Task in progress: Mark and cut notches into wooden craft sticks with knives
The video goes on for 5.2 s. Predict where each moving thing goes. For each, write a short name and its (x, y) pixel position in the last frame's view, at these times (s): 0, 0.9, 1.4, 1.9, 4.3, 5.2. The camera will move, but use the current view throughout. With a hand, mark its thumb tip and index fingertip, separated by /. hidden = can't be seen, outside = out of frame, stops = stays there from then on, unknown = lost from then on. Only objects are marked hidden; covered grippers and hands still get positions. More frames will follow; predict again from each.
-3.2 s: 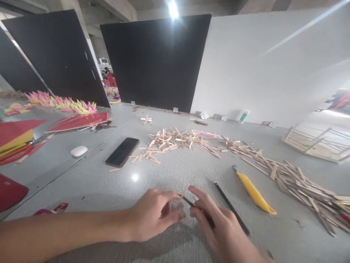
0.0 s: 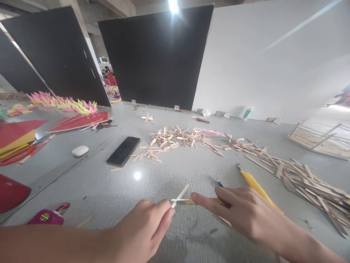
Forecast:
marked wooden craft stick: (179, 197) (173, 194) (171, 193) (174, 199) (173, 224) (163, 230)
slim yellow craft knife: (191, 202) (198, 222) (198, 204) (194, 203) hidden (208, 218)
left hand: (167, 212)/(160, 231) (160, 209)/(162, 224) (170, 214)/(167, 229) (163, 215)/(164, 232) (174, 240)/(175, 207) (168, 245)/(160, 217)
right hand: (221, 201)/(193, 192) (209, 234)/(186, 203) (213, 211)/(185, 196) (214, 202)/(186, 194) unknown

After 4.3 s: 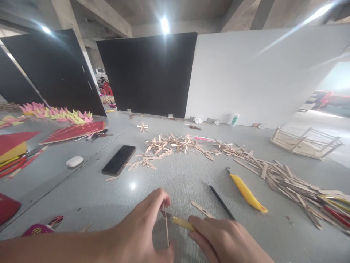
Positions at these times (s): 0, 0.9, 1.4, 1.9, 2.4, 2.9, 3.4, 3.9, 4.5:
marked wooden craft stick: (167, 227) (157, 232) (158, 205) (163, 230) (178, 216) (178, 219) stops
slim yellow craft knife: hidden (198, 218) (195, 192) (186, 226) (208, 206) (211, 209) (214, 210) (211, 210) (209, 208)
left hand: (168, 242)/(169, 211) (162, 246)/(154, 219) (167, 213)/(174, 202) (177, 231)/(178, 230) (177, 217)/(175, 228) (173, 213)/(175, 221) (174, 211)/(175, 223) (175, 212)/(174, 226) (176, 215)/(172, 227)

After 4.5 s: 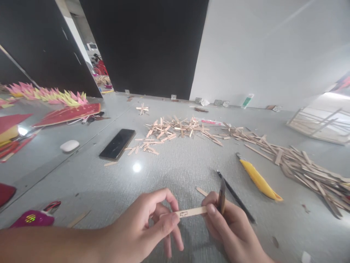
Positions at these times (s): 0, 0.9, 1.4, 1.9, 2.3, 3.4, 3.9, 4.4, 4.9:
marked wooden craft stick: (186, 213) (186, 229) (185, 233) (185, 234) (189, 233) (192, 232) (195, 247) (191, 225) (188, 206)
slim yellow craft knife: (221, 199) (219, 200) (216, 201) (214, 205) (212, 207) (212, 214) (213, 236) (212, 252) (224, 192)
left hand: (184, 210)/(177, 218) (190, 214)/(182, 229) (194, 228)/(181, 239) (193, 226)/(180, 235) (191, 234)/(178, 232) (197, 241)/(179, 237) unknown
right hand: (207, 201)/(207, 222) (204, 201)/(207, 223) (201, 203)/(206, 224) (200, 205)/(204, 226) (200, 207)/(205, 225) (197, 213)/(204, 227) (199, 241)/(207, 249) (199, 261)/(202, 262) (209, 193)/(207, 209)

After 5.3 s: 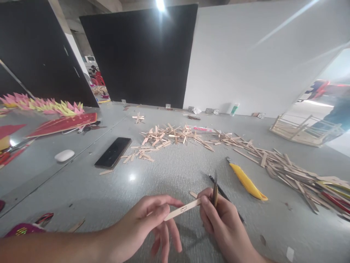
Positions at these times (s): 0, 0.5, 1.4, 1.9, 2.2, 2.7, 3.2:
marked wooden craft stick: (183, 210) (183, 210) (181, 212) (179, 225) (178, 230) (181, 231) (182, 215)
slim yellow craft knife: (215, 192) (216, 194) (213, 205) (210, 206) (208, 208) (205, 213) (208, 200)
left hand: (172, 201)/(185, 206) (172, 199)/(181, 212) (174, 210)/(174, 218) (173, 223)/(174, 230) (173, 227)/(173, 237) (162, 235)/(168, 245) (176, 223)/(171, 233)
right hand: (201, 192)/(203, 213) (201, 194)/(202, 213) (198, 206)/(190, 211) (196, 207)/(189, 216) (196, 210)/(189, 222) (191, 215)/(186, 229) (194, 199)/(191, 212)

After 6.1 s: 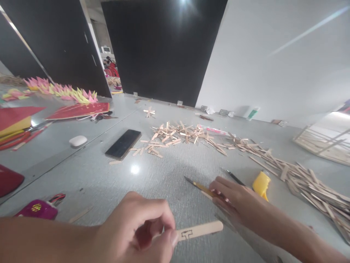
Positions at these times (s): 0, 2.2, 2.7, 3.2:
marked wooden craft stick: (192, 232) (180, 214) stops
slim yellow craft knife: (206, 191) hidden (199, 225) (199, 222)
left hand: (169, 231)/(156, 246) (171, 212)/(159, 229) (169, 215)/(161, 229) (171, 215)/(162, 230)

